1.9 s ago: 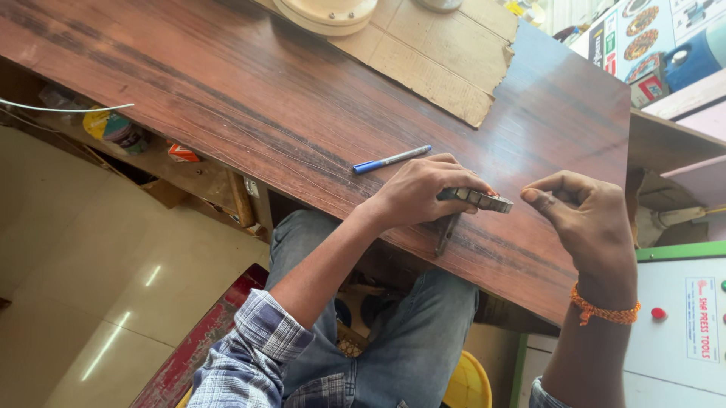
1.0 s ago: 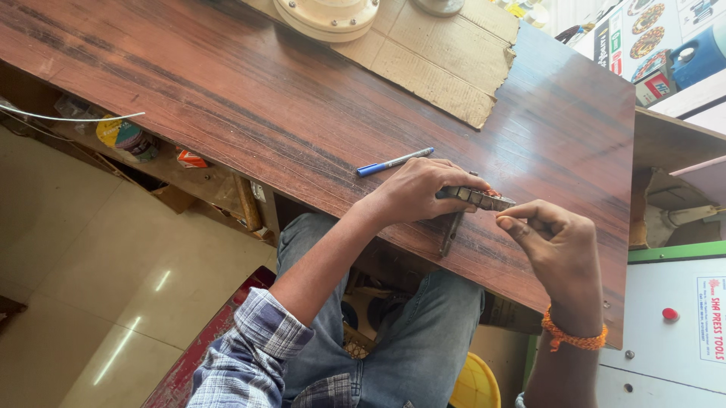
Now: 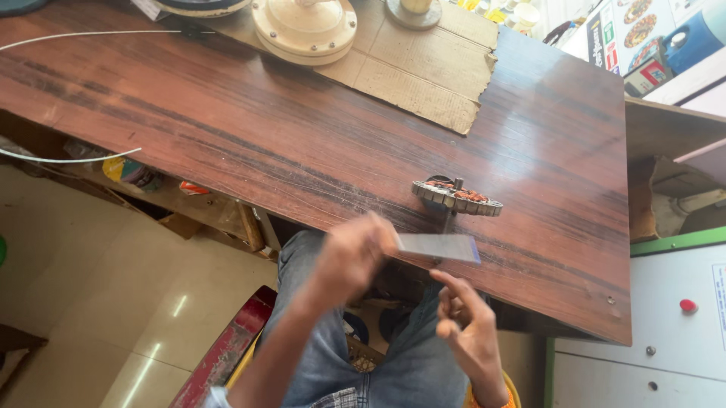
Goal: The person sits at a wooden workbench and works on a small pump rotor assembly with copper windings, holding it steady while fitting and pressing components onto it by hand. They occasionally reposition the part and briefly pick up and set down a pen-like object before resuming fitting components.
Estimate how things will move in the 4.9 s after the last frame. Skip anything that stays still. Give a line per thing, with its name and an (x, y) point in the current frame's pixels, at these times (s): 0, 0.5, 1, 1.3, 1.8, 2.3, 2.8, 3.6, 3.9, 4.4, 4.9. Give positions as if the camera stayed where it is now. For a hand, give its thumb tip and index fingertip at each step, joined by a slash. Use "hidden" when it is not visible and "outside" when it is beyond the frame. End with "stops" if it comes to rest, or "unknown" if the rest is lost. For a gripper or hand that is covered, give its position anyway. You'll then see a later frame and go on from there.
blue and silver pen: (431, 245) (482, 251) (541, 258) (525, 252) (520, 264) (495, 355) (469, 352) (425, 344) (405, 263) (363, 165) (367, 171)
left hand: (391, 243)/(388, 243) (410, 367)/(410, 360) (420, 326)/(417, 329) (423, 326)/(422, 337) (422, 328)/(423, 339) (403, 326)/(417, 339) (402, 326)/(413, 351) (402, 324)/(421, 315) (361, 271)/(365, 247) (347, 181)/(339, 159) (375, 225)/(376, 219)
right hand: (440, 321)/(438, 279) outside/(493, 399) (489, 232)/(504, 219) (484, 226)/(492, 217) (486, 234)/(492, 227) (463, 353)/(467, 334) (445, 347)/(440, 339) (392, 340)/(402, 339) (482, 312)/(468, 312) (467, 238)/(467, 227) (498, 241)/(483, 248)

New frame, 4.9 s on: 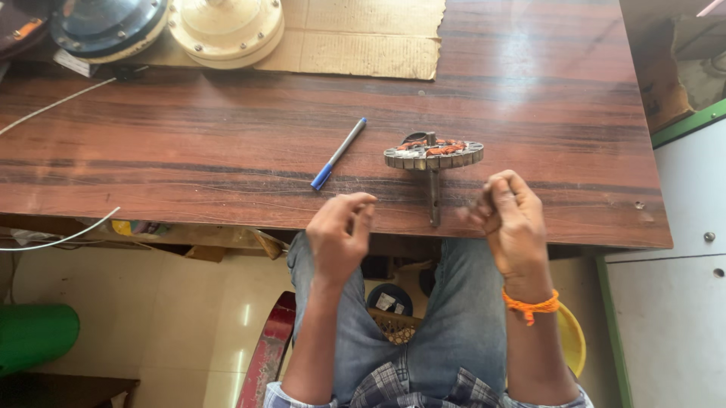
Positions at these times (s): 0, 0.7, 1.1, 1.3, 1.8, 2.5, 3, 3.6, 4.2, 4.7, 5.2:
left hand: (370, 203)/(368, 198) (446, 211)/(463, 188) (448, 199)/(445, 188) (447, 186)/(445, 180) (445, 166)/(440, 161) (443, 174)/(449, 142) (441, 174)/(454, 139) (439, 196)/(440, 193) (447, 185)/(442, 180) (436, 170)/(431, 169) (449, 170)/(454, 140)
right hand: (499, 180)/(487, 192) (473, 221)/(470, 204) (473, 218)/(469, 210) (448, 153)/(453, 148) (450, 111)/(455, 107) (480, 148)/(477, 146) (455, 189)/(451, 183) (484, 201)/(485, 195) (452, 132)/(450, 127) (450, 113)/(453, 107) (522, 103)/(524, 97)

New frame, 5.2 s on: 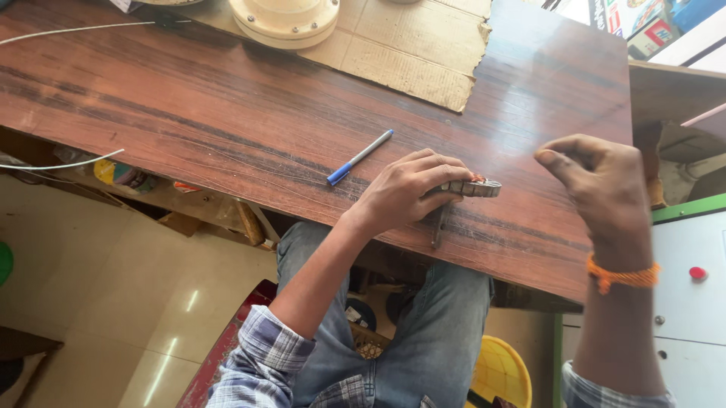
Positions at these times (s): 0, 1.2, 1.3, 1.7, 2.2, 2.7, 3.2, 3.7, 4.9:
left hand: (457, 199)/(470, 172) (458, 199)/(478, 172) (457, 199)/(478, 173) (457, 199)/(479, 173) (447, 228)/(454, 217) (448, 215)/(448, 208) (452, 191)/(449, 190) (456, 195)/(450, 194) (454, 197)/(475, 171)
right hand: (538, 155)/(540, 150) (501, 206)/(497, 206) (487, 239)/(485, 233) (469, 246)/(465, 243) (452, 270)/(448, 266) (474, 190)/(476, 185) (469, 142)/(474, 136) (477, 143)/(481, 139) (492, 200)/(490, 195)

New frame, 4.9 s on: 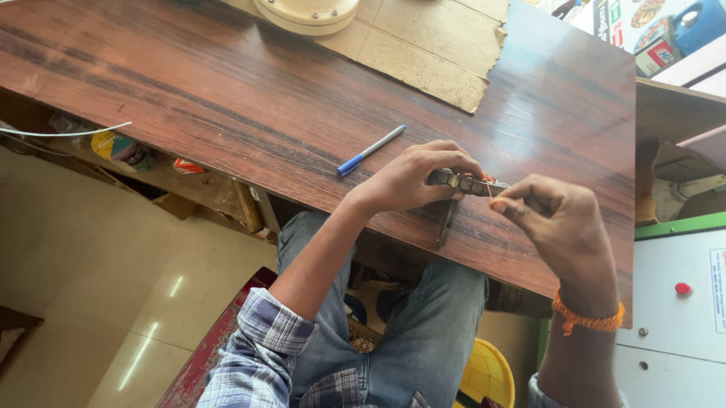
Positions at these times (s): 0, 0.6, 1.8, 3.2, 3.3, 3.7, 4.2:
left hand: (461, 198)/(483, 173) (464, 204)/(487, 174) (443, 228)/(448, 221) (467, 195)/(462, 186) (476, 197)/(481, 176) (460, 202)/(481, 158) (459, 203)/(488, 174)
right hand: (499, 203)/(496, 198) (502, 200)/(499, 194) (468, 256)/(463, 247) (482, 157)/(484, 159) (485, 160)/(485, 159) (510, 167)/(508, 164) (489, 199)/(489, 196)

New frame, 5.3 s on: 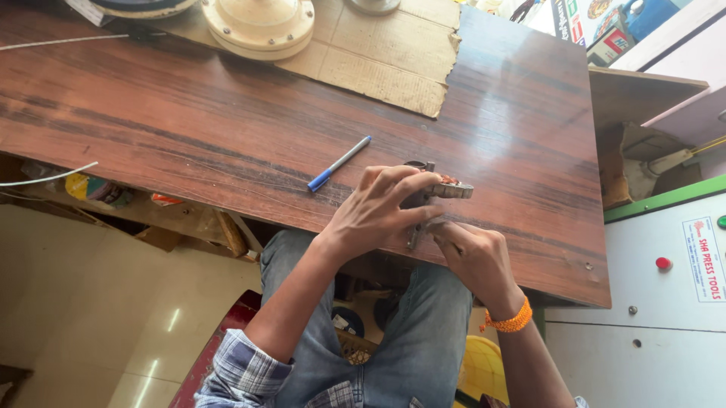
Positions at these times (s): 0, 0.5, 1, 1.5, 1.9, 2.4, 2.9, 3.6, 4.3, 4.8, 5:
left hand: (417, 224)/(442, 211) (426, 217)/(422, 211) (425, 197)/(424, 201) (432, 195)/(424, 190) (436, 198)/(444, 159) (430, 200)/(450, 171) (431, 202)/(445, 154) (416, 229)/(425, 221) (435, 218)/(427, 209) (435, 206)/(429, 204) (435, 204)/(428, 202)
right hand: (435, 236)/(433, 230) (458, 219)/(461, 214) (444, 158)/(444, 152) (456, 158)/(457, 157) (478, 162)/(479, 161) (455, 205)/(452, 195) (458, 209)/(455, 201) (442, 241)/(438, 230) (460, 216)/(460, 210) (452, 157)/(449, 150) (453, 157)/(453, 150)

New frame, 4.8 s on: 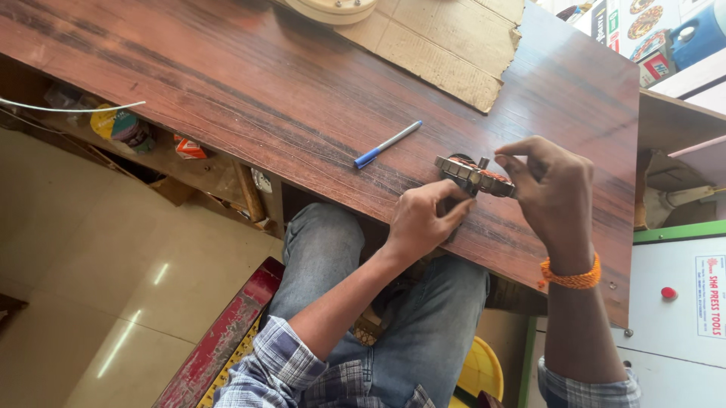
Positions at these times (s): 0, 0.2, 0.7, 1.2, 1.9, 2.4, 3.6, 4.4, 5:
metal rotor with copper windings and shaft: (476, 178) (477, 178) (480, 178) (481, 184) (484, 185) (482, 185) (472, 176) (494, 189) (477, 186)
left hand: (472, 202)/(464, 199) (473, 201)/(464, 198) (475, 191)/(463, 191) (476, 198)/(504, 158) (471, 198)/(505, 174) (474, 198)/(505, 173) (462, 210)/(459, 204) (488, 203)/(500, 175) (471, 198)/(498, 174)
right hand: (502, 156)/(501, 149) (502, 156)/(503, 149) (501, 151)/(503, 147) (532, 159)/(536, 157) (511, 210)/(511, 204) (506, 213)/(504, 210) (498, 202)/(504, 198) (517, 164)/(519, 162) (489, 217)/(488, 210)

